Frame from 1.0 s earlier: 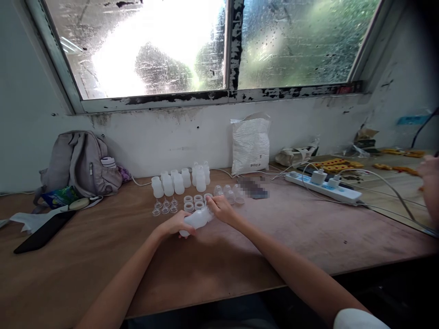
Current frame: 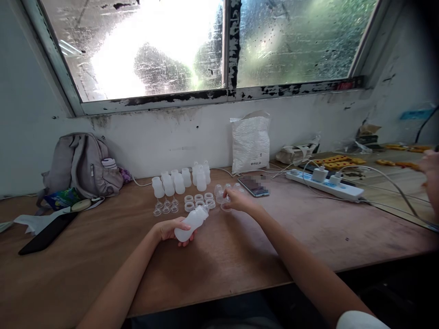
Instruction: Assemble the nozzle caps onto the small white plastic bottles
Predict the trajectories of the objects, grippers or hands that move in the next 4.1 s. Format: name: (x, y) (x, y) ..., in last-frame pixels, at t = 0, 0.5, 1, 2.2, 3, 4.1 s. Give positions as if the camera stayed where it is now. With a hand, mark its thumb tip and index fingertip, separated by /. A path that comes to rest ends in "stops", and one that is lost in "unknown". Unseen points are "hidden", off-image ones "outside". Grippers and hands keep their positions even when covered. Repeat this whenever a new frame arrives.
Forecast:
small white plastic bottle: (190, 225) (191, 225) (202, 215) (205, 230) (197, 214) (177, 218)
white screw collar ring: (202, 212) (203, 212) (210, 201) (212, 208) (201, 197) (199, 203)
clear silicone nozzle: (206, 207) (207, 206) hidden hidden (202, 189) (203, 203)
left hand: (190, 229)/(195, 233) (192, 229)/(196, 232) (209, 221)/(200, 214) (205, 232)/(213, 234) (201, 221)/(203, 220) (176, 214)/(182, 223)
right hand: (225, 207)/(224, 199) (213, 191)/(212, 193) (200, 199)/(209, 206) (206, 204)/(204, 210) (210, 193)/(208, 194) (201, 212)/(200, 194)

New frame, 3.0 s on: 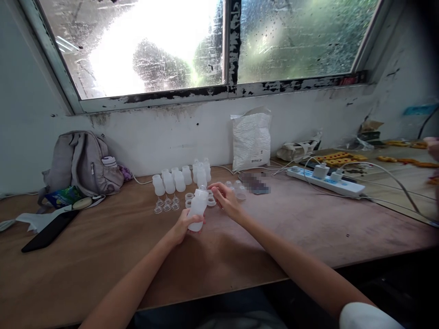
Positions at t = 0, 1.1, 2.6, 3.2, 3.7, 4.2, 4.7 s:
small white plastic bottle: (198, 211) (179, 215) (190, 177) stops
white screw collar ring: (202, 194) (200, 200) (195, 218) (195, 218) (187, 210) (193, 216) (194, 218)
clear silicone nozzle: (203, 186) (204, 200) (195, 214) (195, 213) (188, 207) (194, 214) (197, 217)
left hand: (202, 218)/(204, 217) (176, 211)/(183, 220) (193, 210)/(191, 200) (198, 225)/(196, 213) (191, 216)/(190, 205) (196, 223)/(195, 210) (197, 225)/(198, 214)
right hand: (210, 190)/(209, 191) (202, 209)/(201, 191) (193, 170)/(192, 170) (191, 173)/(189, 174) (189, 203)/(191, 203) (196, 214)/(198, 212) (197, 218)/(200, 214)

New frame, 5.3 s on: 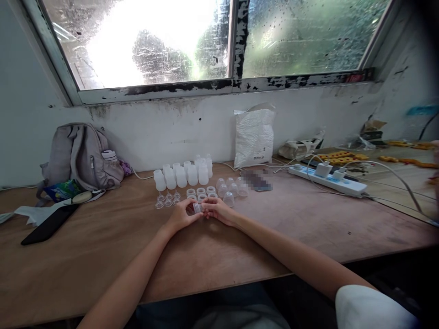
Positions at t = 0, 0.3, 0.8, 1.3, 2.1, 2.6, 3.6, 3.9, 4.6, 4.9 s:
clear silicone nozzle: (201, 207) (199, 207) (202, 212) (203, 211) (201, 210) (200, 207) (195, 207) (196, 206) (175, 208) (157, 212)
left hand: (202, 214)/(199, 205) (201, 213)/(198, 205) (206, 219)/(202, 209) (206, 218)/(202, 209) (205, 217)/(203, 206) (203, 214)/(202, 202) (202, 215)/(198, 204) (200, 213)/(199, 204) (181, 211)/(182, 207) (160, 214)/(160, 207)
right hand: (202, 206)/(202, 205) (201, 208)/(201, 205) (201, 212)/(205, 207) (202, 212)/(204, 208) (204, 210)/(203, 209) (203, 209)/(203, 206) (198, 211)/(197, 209) (199, 209)/(200, 203) (201, 214)/(197, 204) (200, 213)/(195, 210)

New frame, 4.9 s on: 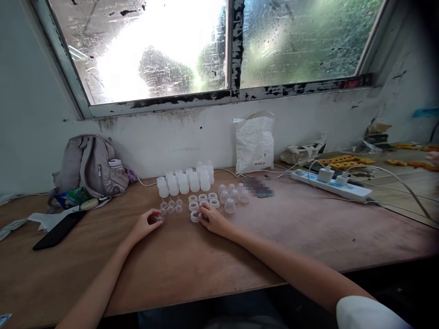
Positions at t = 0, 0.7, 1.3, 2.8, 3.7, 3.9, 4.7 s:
small white plastic bottle: hidden hidden hidden (191, 174) (209, 227) (209, 229) (212, 231)
clear dome cap: hidden hidden hidden (199, 160) (213, 201) stops
white collar with clear nozzle: hidden hidden hidden (197, 163) (213, 208) stops
left hand: (162, 220)/(162, 213) (162, 220)/(160, 217) (163, 219)/(160, 218) (190, 210)/(179, 194) (211, 236)/(219, 233) (209, 237)/(218, 236) (216, 237)/(222, 234)
right hand: (201, 218)/(197, 216) (201, 217)/(197, 216) (202, 197)/(198, 196) (194, 160)/(197, 158) (206, 197)/(205, 194) (207, 199)/(206, 196) (206, 196)/(211, 200)

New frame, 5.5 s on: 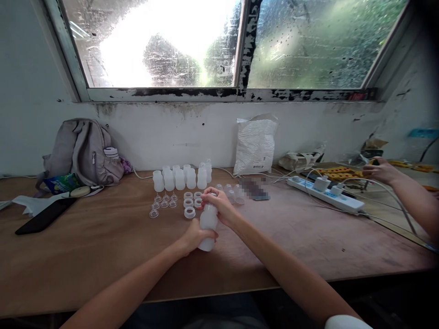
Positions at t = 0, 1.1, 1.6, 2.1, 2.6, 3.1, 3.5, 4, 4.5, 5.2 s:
small white plastic bottle: (208, 229) (204, 227) (207, 226) (206, 226) (209, 230) (209, 230) (198, 216) (202, 218) (202, 221) (196, 220)
clear dome cap: (211, 200) (209, 197) (209, 197) (210, 196) (214, 198) (219, 185) (239, 197) (235, 205) stops
white collar with clear nozzle: (210, 209) (209, 206) (209, 206) (209, 204) (213, 209) (214, 211) (196, 197) (202, 200) (206, 205) (202, 202)
left hand: (216, 234)/(212, 233) (209, 230)/(214, 228) (217, 230)/(213, 226) (212, 229)/(218, 229) (218, 232)/(220, 229) (219, 234)/(219, 229) (211, 215)/(206, 212) (214, 220)/(208, 216) (208, 230)/(207, 222) (200, 221)/(208, 222)
right hand: (202, 196)/(205, 196) (206, 192)/(206, 189) (203, 194)/(205, 190) (207, 191)/(205, 187) (210, 187)/(208, 185) (223, 174)/(222, 184) (236, 197)/(240, 192) (225, 196)/(226, 195) (199, 199)/(209, 205) (204, 198)/(203, 194)

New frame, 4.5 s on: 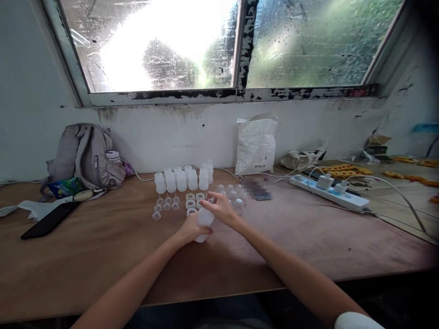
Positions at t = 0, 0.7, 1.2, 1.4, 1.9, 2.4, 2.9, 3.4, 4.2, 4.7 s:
small white plastic bottle: (204, 222) (199, 221) (201, 211) (196, 208) (192, 208) (192, 209) (186, 201) (187, 200) (201, 168) (201, 170)
white collar with clear nozzle: (208, 206) (204, 203) (212, 206) (209, 206) (204, 207) (205, 207) (207, 215) (206, 216) (204, 215) (203, 214)
left hand: (210, 231)/(209, 223) (202, 222)/(210, 223) (200, 215)/(198, 207) (187, 209)/(195, 200) (187, 209)/(191, 201) (187, 210)/(191, 201) (190, 206)/(183, 197) (195, 204)/(188, 190) (210, 219)/(207, 211) (209, 220)/(206, 211)
right hand: (200, 200)/(211, 206) (205, 199)/(205, 195) (203, 197)/(213, 202) (203, 198)/(208, 205) (199, 205)/(199, 202) (200, 205)/(201, 201) (205, 217)/(205, 207) (194, 197)/(195, 198) (198, 164)/(198, 162) (197, 169)/(198, 166)

